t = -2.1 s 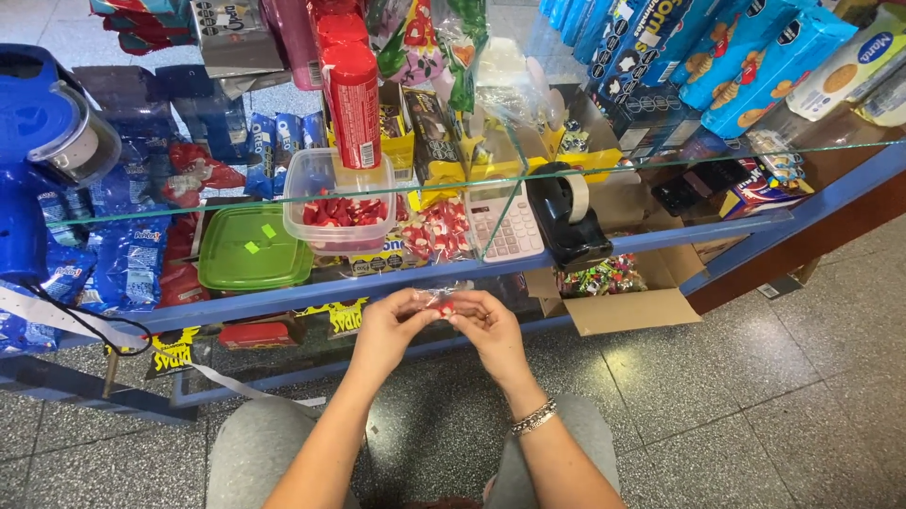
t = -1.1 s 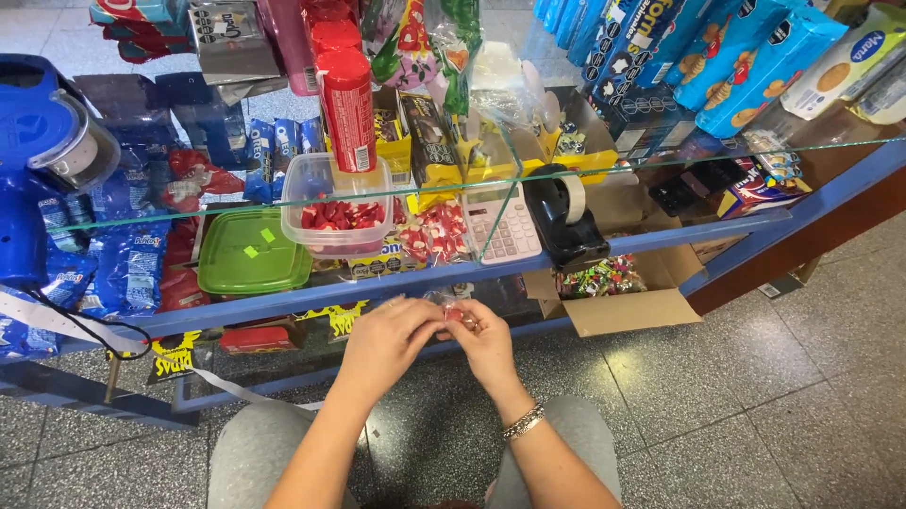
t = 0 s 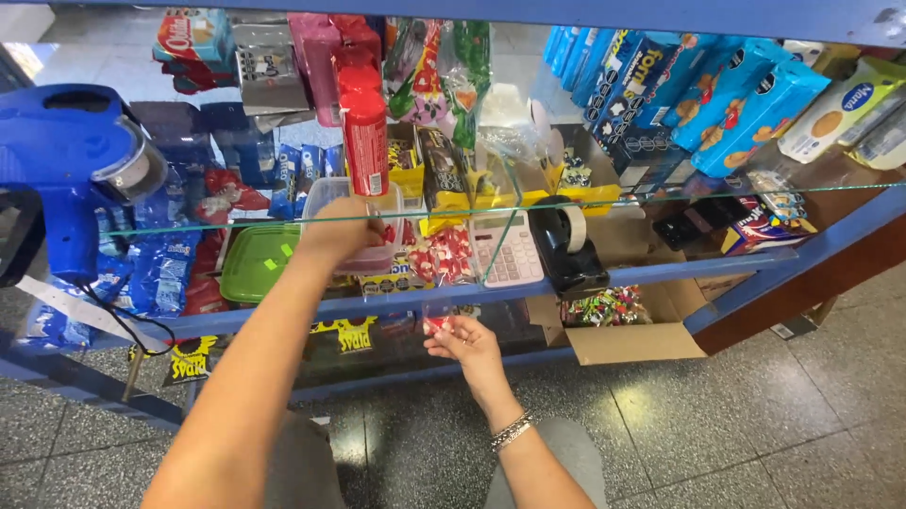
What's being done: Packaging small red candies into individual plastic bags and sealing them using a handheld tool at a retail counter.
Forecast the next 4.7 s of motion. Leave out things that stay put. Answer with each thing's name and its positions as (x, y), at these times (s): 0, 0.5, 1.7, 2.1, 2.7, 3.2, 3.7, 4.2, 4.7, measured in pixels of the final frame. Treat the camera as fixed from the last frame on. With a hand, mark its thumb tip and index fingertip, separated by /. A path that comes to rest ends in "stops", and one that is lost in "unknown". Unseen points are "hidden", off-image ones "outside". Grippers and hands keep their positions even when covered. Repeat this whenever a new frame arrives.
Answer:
left hand: (381, 245)/(373, 235) (378, 239)/(381, 241) (439, 311)/(443, 288) unknown

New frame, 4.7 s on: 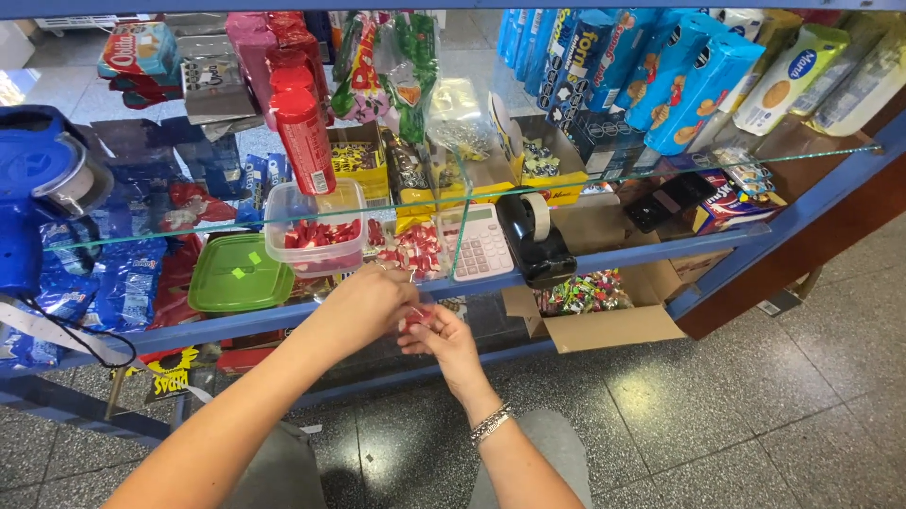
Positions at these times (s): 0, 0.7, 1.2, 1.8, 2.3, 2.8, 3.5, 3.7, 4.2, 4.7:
small clear bag of red candies: (416, 318) (416, 312) (418, 311) (427, 311) (412, 329) (409, 338) (412, 344) (411, 348) (420, 350) (408, 349)
left hand: (411, 314)/(410, 308) (334, 242)/(342, 242) (372, 290)/(383, 282) (422, 307)/(421, 290) (397, 323)/(387, 285) (404, 336)/(404, 321) (401, 328)/(410, 327) (398, 327)/(404, 320) (421, 352)/(418, 334) (400, 331)/(404, 324)
right hand: (411, 326)/(412, 311) (415, 320)/(416, 309) (416, 321)/(416, 309) (419, 322)/(420, 312) (420, 334)/(420, 318) (412, 329)/(417, 317) (424, 327)/(421, 327) (426, 329)/(424, 327) (432, 323)/(432, 322) (428, 329)/(429, 325)

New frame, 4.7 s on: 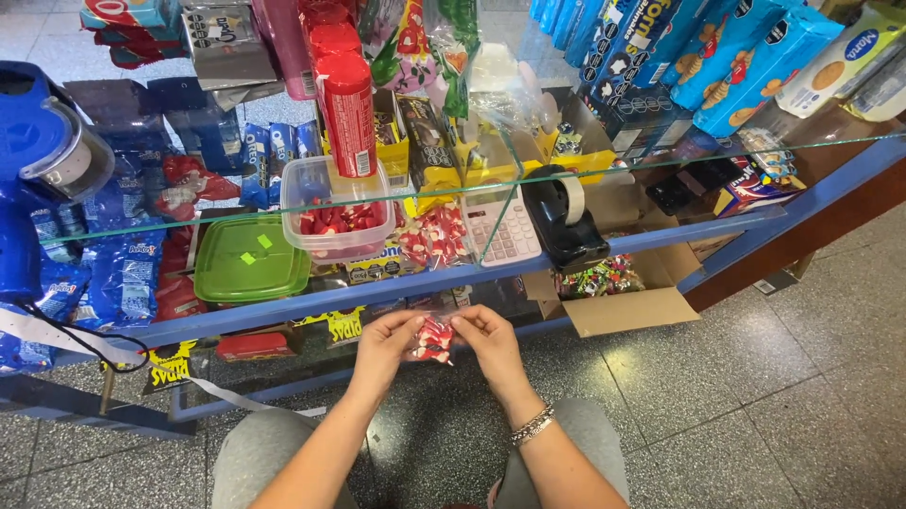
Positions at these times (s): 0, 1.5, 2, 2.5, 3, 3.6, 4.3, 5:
small clear bag of red candies: (432, 339) (404, 324) (413, 330) (437, 327) (437, 330) stops
left hand: (422, 320)/(426, 313) (375, 303)/(382, 305) (394, 306)/(398, 306) (428, 319)/(431, 310) (423, 315)/(428, 304) (420, 324)/(423, 331) (411, 309)/(436, 304) (433, 329)/(438, 314)
right hand: (453, 318)/(452, 314) (428, 344)/(425, 344) (431, 331)/(434, 317) (451, 319)/(448, 316) (454, 315)/(449, 309) (462, 322)/(455, 318) stops

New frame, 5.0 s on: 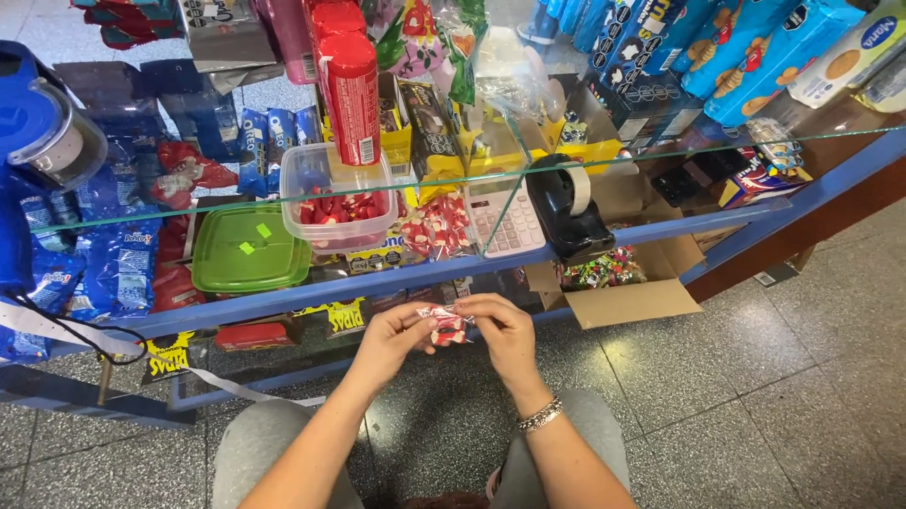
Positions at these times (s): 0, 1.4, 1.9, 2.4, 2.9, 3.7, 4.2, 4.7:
small clear bag of red candies: (444, 327) (452, 307) (449, 307) (444, 303) (446, 300) (436, 306) (431, 310) (416, 297)
left hand: (436, 322)/(441, 306) (439, 306)/(443, 293) (435, 306)/(439, 292) (432, 301)/(435, 288) (434, 305)/(434, 289) (447, 314)/(435, 298) (430, 302)/(426, 295) (414, 294)/(408, 281)
right hand: (469, 310)/(457, 310) (602, 250)/(602, 253) (591, 241)/(597, 252) (568, 292)/(568, 290) (462, 310)/(474, 288) (445, 314)/(461, 294) (434, 330)/(447, 306) (478, 328)/(467, 310)

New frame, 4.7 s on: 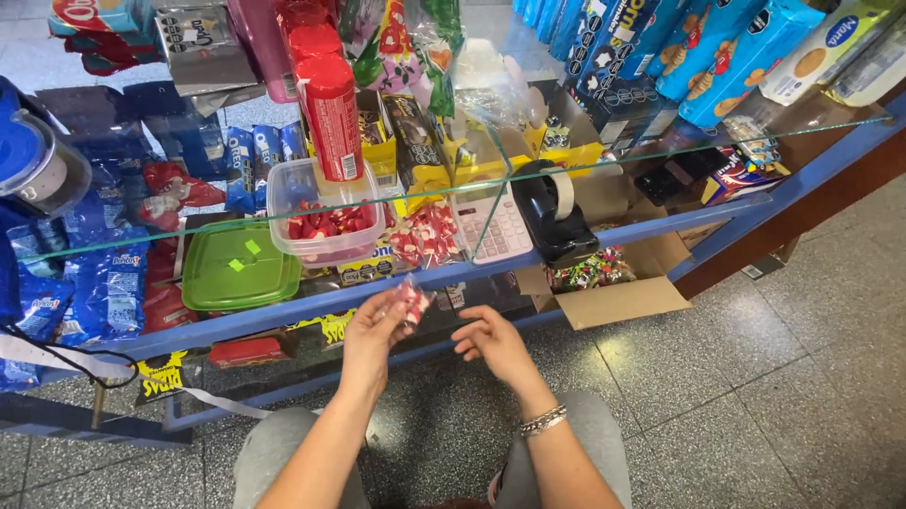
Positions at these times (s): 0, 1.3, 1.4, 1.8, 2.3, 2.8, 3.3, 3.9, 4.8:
green plastic lid: hidden (237, 286) (234, 294) (287, 241) (316, 193) (295, 214) (311, 219) (313, 224) (344, 361)
clear plastic tub of red candies: (326, 212) (326, 212) (326, 212) (326, 212) (326, 212) (326, 212) (311, 267) (312, 265) (348, 381)
left hand: (405, 301)/(399, 288) (268, 326)/(271, 297) (248, 323)/(253, 300) (227, 220)/(223, 209) (274, 167)/(263, 179) (252, 195)/(253, 209) (283, 188)/(279, 182) (294, 182)/(269, 184) unknown
right hand: (471, 332)/(459, 315) (451, 353)/(450, 349) (449, 354)/(448, 350) (444, 360)/(443, 356) (439, 363)/(439, 356) (416, 360)/(409, 346) (331, 183)/(345, 205) (330, 211)/(343, 232) (378, 394)/(396, 358)

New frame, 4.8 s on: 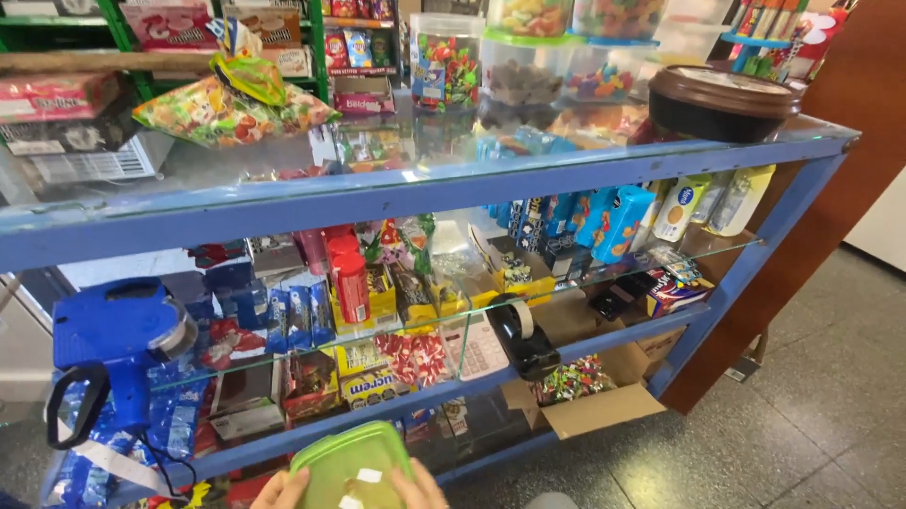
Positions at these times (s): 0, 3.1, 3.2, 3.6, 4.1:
green plastic lid: (354, 471) hidden (466, 42) hidden hidden
clear plastic tub of red candies: (357, 489) hidden (445, 75) hidden hidden
right hand: (382, 500)/(397, 466) (499, 62)/(505, 33) (536, 105)/(537, 85) (525, 409)/(519, 410) (466, 451)/(465, 455)

